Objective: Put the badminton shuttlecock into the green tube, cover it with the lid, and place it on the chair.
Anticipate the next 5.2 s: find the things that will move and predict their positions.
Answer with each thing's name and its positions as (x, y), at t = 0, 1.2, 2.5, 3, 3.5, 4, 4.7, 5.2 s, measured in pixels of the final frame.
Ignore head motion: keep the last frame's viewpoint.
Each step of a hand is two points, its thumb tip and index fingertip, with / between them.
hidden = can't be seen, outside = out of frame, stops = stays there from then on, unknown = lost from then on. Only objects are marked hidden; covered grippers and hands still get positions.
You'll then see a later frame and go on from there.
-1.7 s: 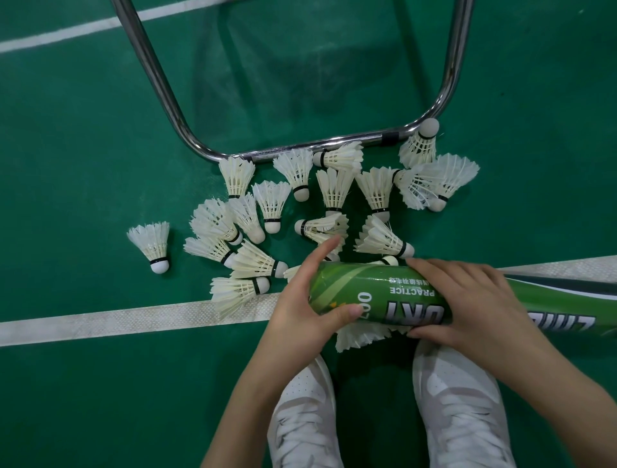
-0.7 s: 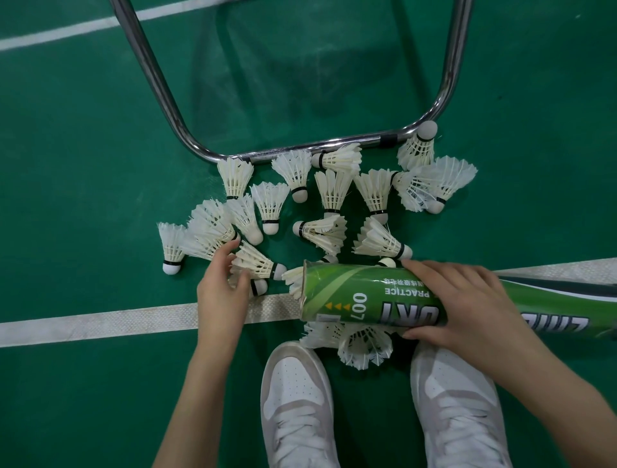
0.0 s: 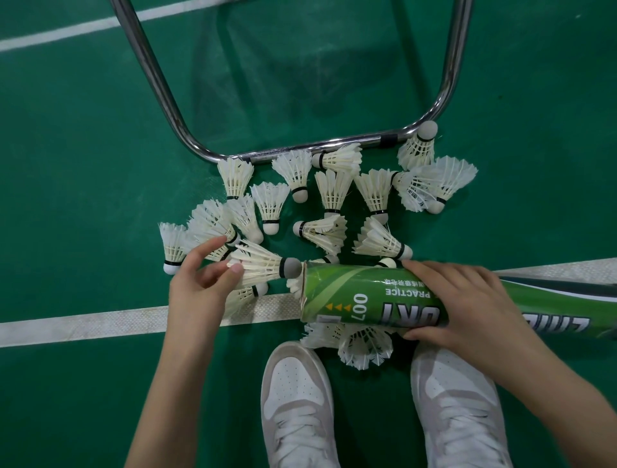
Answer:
white feather shuttlecock: (242, 294) (242, 294) (242, 294) (242, 294) (234, 293) (247, 286) (266, 273) hidden
left hand: (243, 262)/(234, 235) (333, 285)/(312, 234) (350, 301)/(336, 238) (302, 277)/(287, 233) (230, 294)/(204, 267) (233, 286)/(213, 260) (248, 268)/(234, 231) (307, 278)/(289, 235)

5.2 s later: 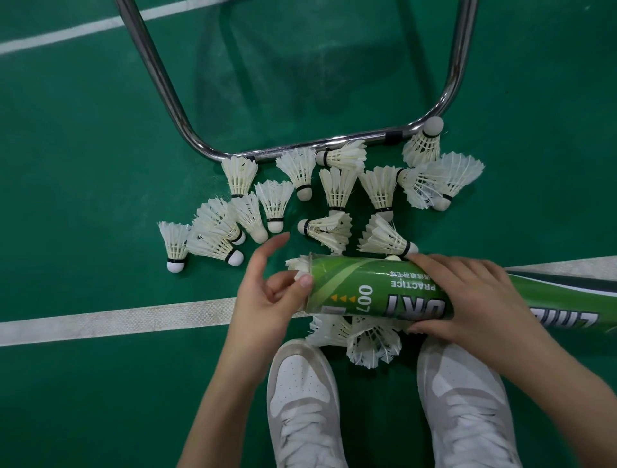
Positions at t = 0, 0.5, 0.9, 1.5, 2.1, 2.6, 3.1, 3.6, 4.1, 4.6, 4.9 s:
white feather shuttlecock: (299, 264) (299, 264) (299, 264) (299, 264) (299, 264) (299, 264) (299, 264) (295, 264) (257, 261) (285, 270) (294, 269)
left hand: (312, 276)/(294, 232) (338, 286)/(309, 227) (351, 296)/(318, 226) (366, 304)/(340, 219) (363, 306)/(350, 221) (319, 278)/(288, 219) (295, 282)/(280, 255) (305, 274)/(288, 246) (243, 265)/(223, 233) (280, 275)/(265, 228) (297, 279)/(279, 228)

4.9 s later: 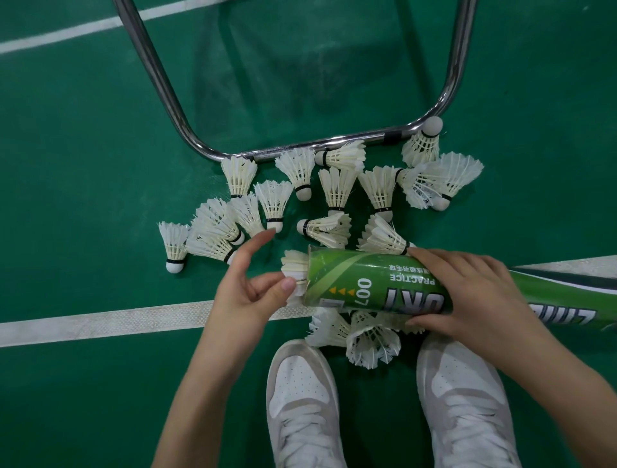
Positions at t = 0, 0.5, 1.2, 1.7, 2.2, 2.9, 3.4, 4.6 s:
green shuttlecock tube: (472, 289) (473, 290) (472, 294) (469, 299) (457, 283) (451, 284) stops
left hand: (298, 280)/(279, 229) (330, 288)/(306, 226) (349, 302)/(339, 233) (345, 307)/(349, 247) (314, 264)/(294, 218) (227, 223)/(218, 194) (226, 225)/(211, 198) (297, 258)/(294, 233)
right hand: (406, 328)/(411, 253) (408, 333)/(410, 257) (408, 336)/(411, 260) (405, 341)/(406, 265) (392, 323)/(401, 248) stops

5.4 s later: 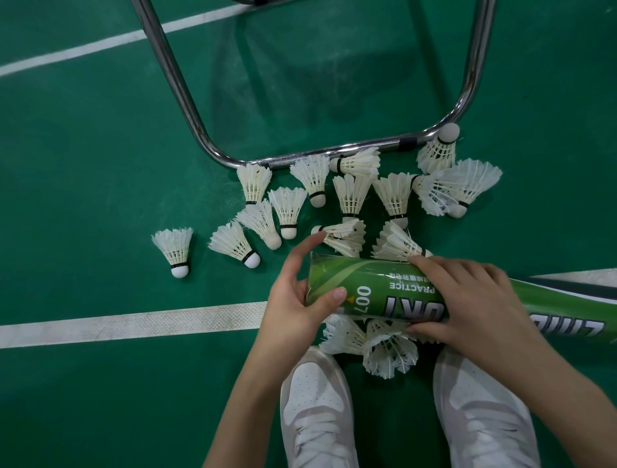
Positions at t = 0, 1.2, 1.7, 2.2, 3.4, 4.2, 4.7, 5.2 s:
green shuttlecock tube: (469, 298) (465, 292) (466, 293) (465, 294) (465, 297) (464, 299) (466, 295) (457, 288)
white feather shuttlecock: (235, 245) (235, 245) (251, 259) (268, 275) hidden hidden hidden hidden
left hand: (345, 291)/(330, 234) (235, 246)/(221, 215) (238, 245)/(225, 221) (255, 269)/(250, 250) (313, 281)/(305, 242) (325, 294)/(315, 244) (327, 301)/(323, 244) (285, 277)/(272, 231)
right hand: (411, 339)/(418, 262) (404, 333)/(413, 258) (404, 334)/(412, 258) (403, 335)/(412, 259) (403, 338)/(411, 262) (403, 341)/(410, 263) (410, 343)/(409, 263) (399, 334)/(402, 255)

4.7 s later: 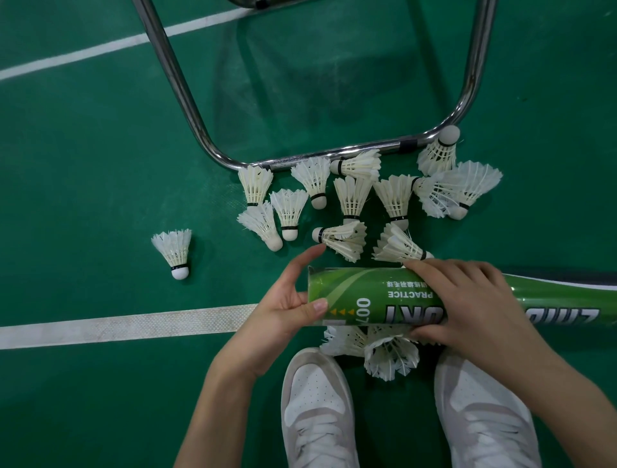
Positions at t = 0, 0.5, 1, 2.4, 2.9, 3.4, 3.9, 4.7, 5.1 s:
green shuttlecock tube: (469, 298) (459, 291) (450, 289) (448, 292) (451, 293) (450, 294) (454, 293) stops
white feather shuttlecock: (174, 253) (174, 253) (174, 252) (194, 264) (254, 266) (284, 269) hidden hidden hidden
left hand: (329, 304)/(325, 247) (288, 280)/(274, 235) (176, 250)/(174, 216) (187, 272)/(198, 249) (245, 261)/(240, 235) (288, 278)/(283, 248) (319, 286)/(299, 250) (331, 295)/(308, 251) (323, 293)/(308, 247)
right hand: (412, 346)/(411, 266) (401, 337)/(404, 258) stops

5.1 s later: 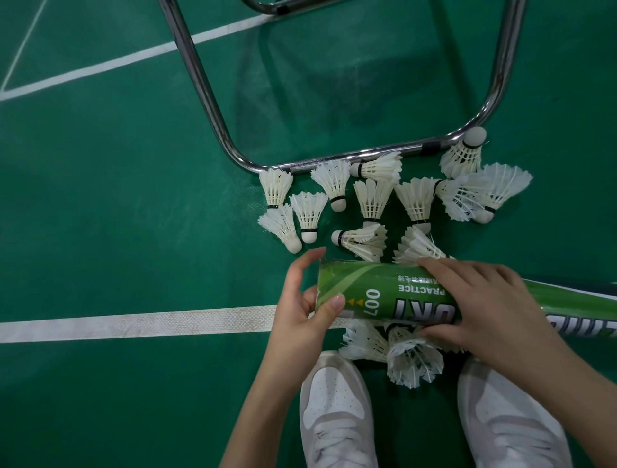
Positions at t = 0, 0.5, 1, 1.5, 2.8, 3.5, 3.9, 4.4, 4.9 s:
green shuttlecock tube: (481, 299) (481, 299) (463, 252) (395, 128) hidden hidden hidden hidden hidden
left hand: (342, 295)/(328, 249) (344, 296)/(336, 241) (337, 221)/(286, 175) (372, 107)/(276, 35) unknown
right hand: (421, 344)/(424, 263) (421, 346)/(422, 263) (389, 286)/(399, 201) (358, 200)/(380, 81) outside unknown

